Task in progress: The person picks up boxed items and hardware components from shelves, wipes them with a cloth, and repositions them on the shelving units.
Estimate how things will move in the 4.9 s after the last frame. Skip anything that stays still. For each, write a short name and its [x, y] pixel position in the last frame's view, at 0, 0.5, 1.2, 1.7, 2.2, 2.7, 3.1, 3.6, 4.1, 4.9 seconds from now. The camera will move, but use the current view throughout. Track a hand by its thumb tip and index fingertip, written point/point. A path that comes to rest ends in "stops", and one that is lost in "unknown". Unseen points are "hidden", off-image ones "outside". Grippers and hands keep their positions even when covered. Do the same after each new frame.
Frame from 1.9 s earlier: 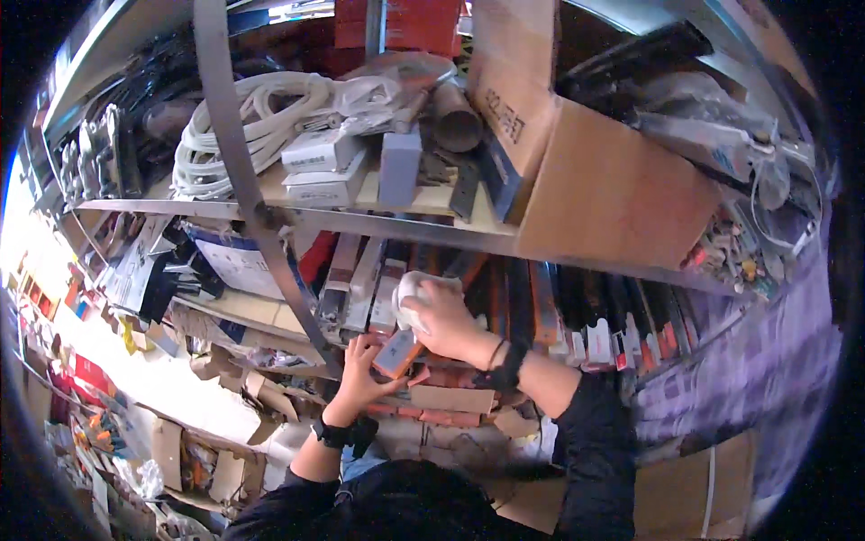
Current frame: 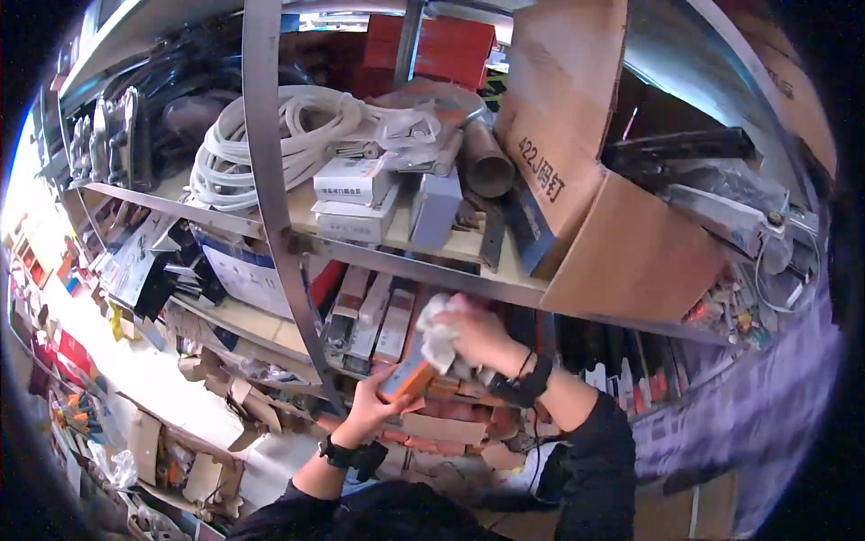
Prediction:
white cloth: [441, 333] [456, 334] [519, 433] [362, 419] [263, 389] [255, 274] [270, 298] [282, 323] [198, 284] [162, 250]
long orange and blue box: [422, 358] [431, 354] [427, 334] [427, 334] [427, 334] hidden hidden hidden hidden hidden
left hand: [411, 396]/[402, 365] [432, 419]/[414, 376] [485, 362]/[474, 344] [374, 448]/[349, 380] [243, 399]/[240, 380] [234, 274]/[234, 260] [238, 301]/[240, 286] [268, 331]/[269, 321] [170, 312]/[178, 292] [141, 280]/[150, 254]
right hand: [446, 339]/[431, 327] [474, 345]/[461, 330] [541, 446]/[556, 421] [374, 436]/[370, 381] [291, 390]/[292, 366] [299, 302]/[297, 289] [314, 322]/[309, 303] [286, 326]/[291, 321] [189, 309]/[222, 288] [148, 286]/[156, 261]

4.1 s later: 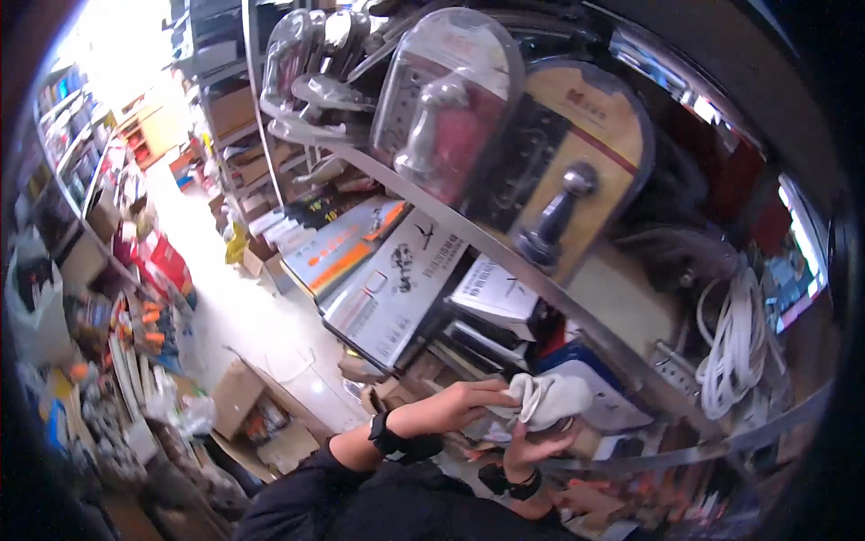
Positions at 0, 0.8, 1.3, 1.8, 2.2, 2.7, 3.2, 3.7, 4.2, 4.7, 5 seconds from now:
white cloth: [547, 399] [422, 273] [408, 262] [446, 265] [492, 295] [488, 347] [409, 344] [369, 310] [322, 252] [377, 232] [320, 230]
left hand: [483, 412]/[515, 400] [369, 299]/[400, 273] [368, 280]/[400, 268] [413, 278]/[442, 273] [463, 295]/[498, 294] [438, 367]/[456, 358] [351, 364]/[366, 354] [332, 327]/[344, 315] [297, 247]/[309, 241] [274, 225]/[287, 218] [294, 229]/[310, 216]
right hand: [515, 417]/[576, 411] [380, 309]/[401, 279] [394, 298]/[403, 278] [459, 287]/[452, 269] [499, 311]/[503, 292] [477, 363]/[480, 350] [419, 374]/[420, 352] [400, 338]/[392, 313] [321, 284]/[327, 261] [375, 251]/[390, 236] [312, 274]/[340, 235]

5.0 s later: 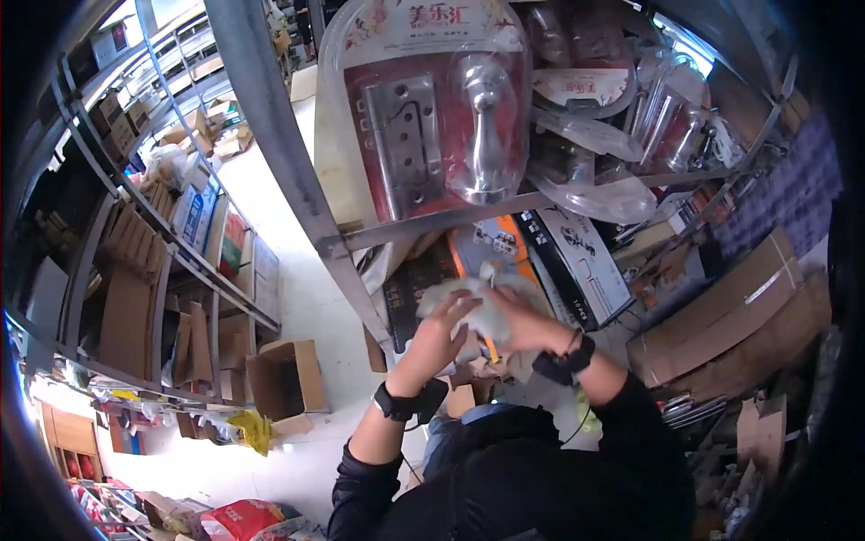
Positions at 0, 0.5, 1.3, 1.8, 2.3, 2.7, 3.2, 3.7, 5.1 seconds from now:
white cloth: [473, 306] [505, 268] [511, 307] [377, 415] [229, 467] [159, 394] [158, 343] [157, 334] [140, 241]
left hand: [465, 334]/[478, 303] [493, 260]/[501, 237] [497, 338]/[505, 327] [342, 428]/[330, 395] [236, 488]/[220, 471] [172, 418]/[160, 404] [168, 349]/[157, 340] [162, 333]/[153, 326] [154, 249]/[148, 242]
right hand: [498, 342]/[484, 288] [526, 256]/[510, 236] [543, 329]/[522, 319] [416, 425]/[401, 393] [245, 463]/[229, 454] [173, 393]/[162, 380] [162, 322]/[158, 322] [158, 310]/[152, 307] [151, 237]/[147, 226]

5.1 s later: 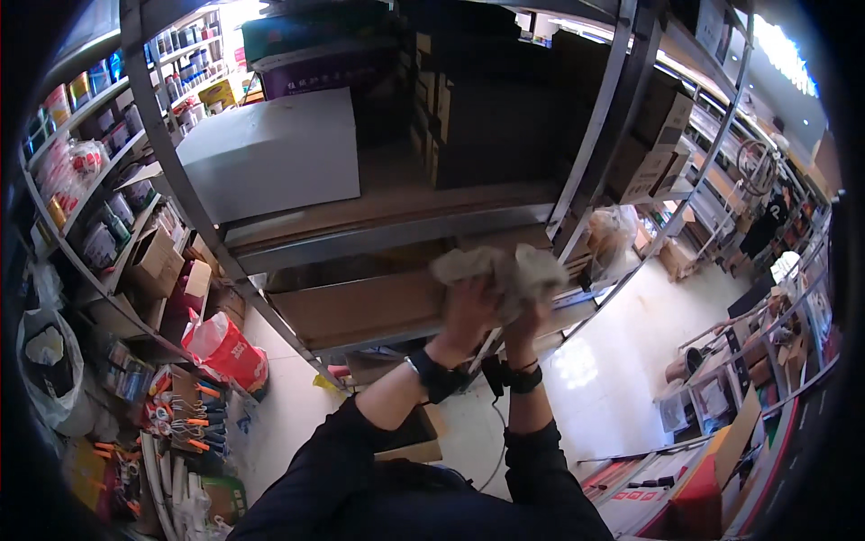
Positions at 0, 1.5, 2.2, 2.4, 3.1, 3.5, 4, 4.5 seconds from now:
white cloth: [500, 277] [164, 423] [133, 405] [140, 408] [125, 435] [84, 457] [97, 458] [106, 479]
paint roller with orange handle: hidden [87, 480] [87, 480] [87, 480] hidden [92, 480] [115, 492] [119, 506]
left hand: [495, 313]/[502, 297] [155, 427]/[157, 419] [119, 491]/[121, 490] [106, 488]/[107, 490] unknown
right hand: [512, 298]/[525, 283] [168, 438]/[168, 430] [139, 401]/[133, 400] [146, 409]/[140, 404] [130, 438]/[126, 435] [92, 468]/[83, 460] [94, 456]/[91, 452] [105, 474]/[99, 467]

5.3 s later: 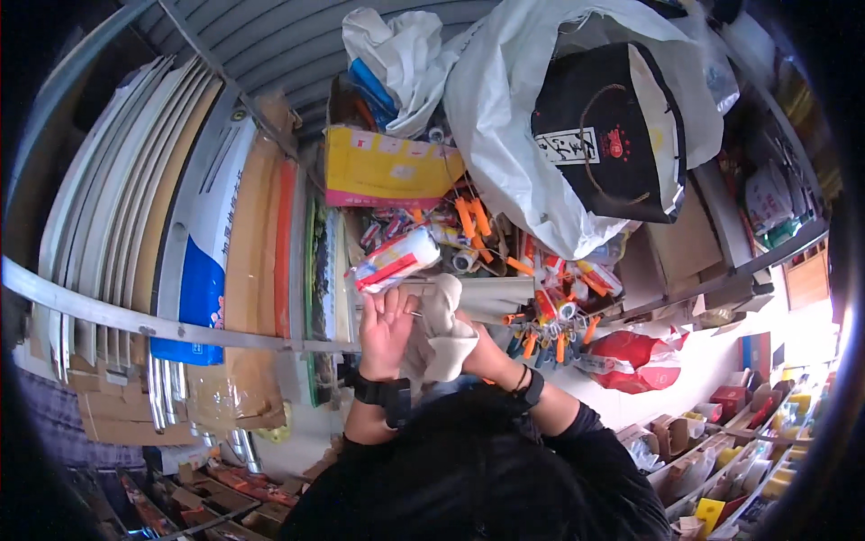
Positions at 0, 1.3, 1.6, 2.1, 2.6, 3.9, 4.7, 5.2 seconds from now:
white cloth: [441, 331] [482, 333] [492, 322] [460, 307] [543, 350] [534, 359] [474, 293] [481, 278]
paint roller with orange handle: [409, 291] [425, 261] [402, 229] [381, 236] [391, 193] [397, 165] stops
paint roller with orange handle: [453, 187] [453, 187] [453, 187] [453, 187] [453, 187] [450, 216] [436, 314] [419, 294]
left hand: [361, 291]/[379, 313] [456, 296]/[448, 267] [455, 293]/[445, 272] [437, 284]/[429, 268] [399, 193]/[399, 185] [460, 228]/[466, 229] [473, 330]/[483, 304] [425, 314]/[417, 320]
right hand: [435, 348]/[437, 314] [477, 349]/[475, 320] [509, 335]/[475, 303] [467, 328]/[467, 295] [538, 364]/[551, 348] [545, 364]/[560, 350] [483, 309]/[482, 291] [485, 283]/[476, 274]

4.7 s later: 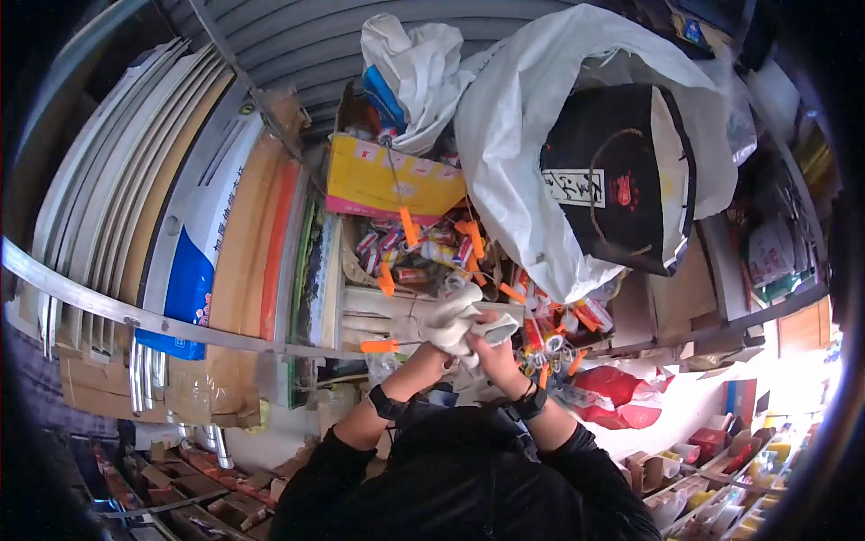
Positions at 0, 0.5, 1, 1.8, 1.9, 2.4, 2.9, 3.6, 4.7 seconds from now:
white cloth: [459, 322] [469, 308] [425, 339] [480, 341] [489, 349] [530, 326] [526, 388] [536, 416] [518, 411]
paint roller with orange handle: [419, 338] [405, 316] [392, 296] [428, 278] [438, 280] [458, 266] [420, 235] [413, 193] [454, 202]
left hand: [455, 358]/[468, 333] [408, 337]/[400, 343] [388, 317]/[374, 334] [419, 268]/[405, 273] [428, 260]/[417, 258] [445, 251]/[433, 249] [420, 210]/[415, 201] [432, 164]/[421, 172] [380, 296]/[375, 295]
right hand: [467, 339]/[468, 321] [472, 313]/[464, 303] [440, 354]/[443, 336] [487, 360]/[496, 342] [491, 365]/[503, 349] [519, 356]/[526, 340] [531, 391]/[540, 378] [541, 420]/[552, 407] [524, 413]/[532, 399]

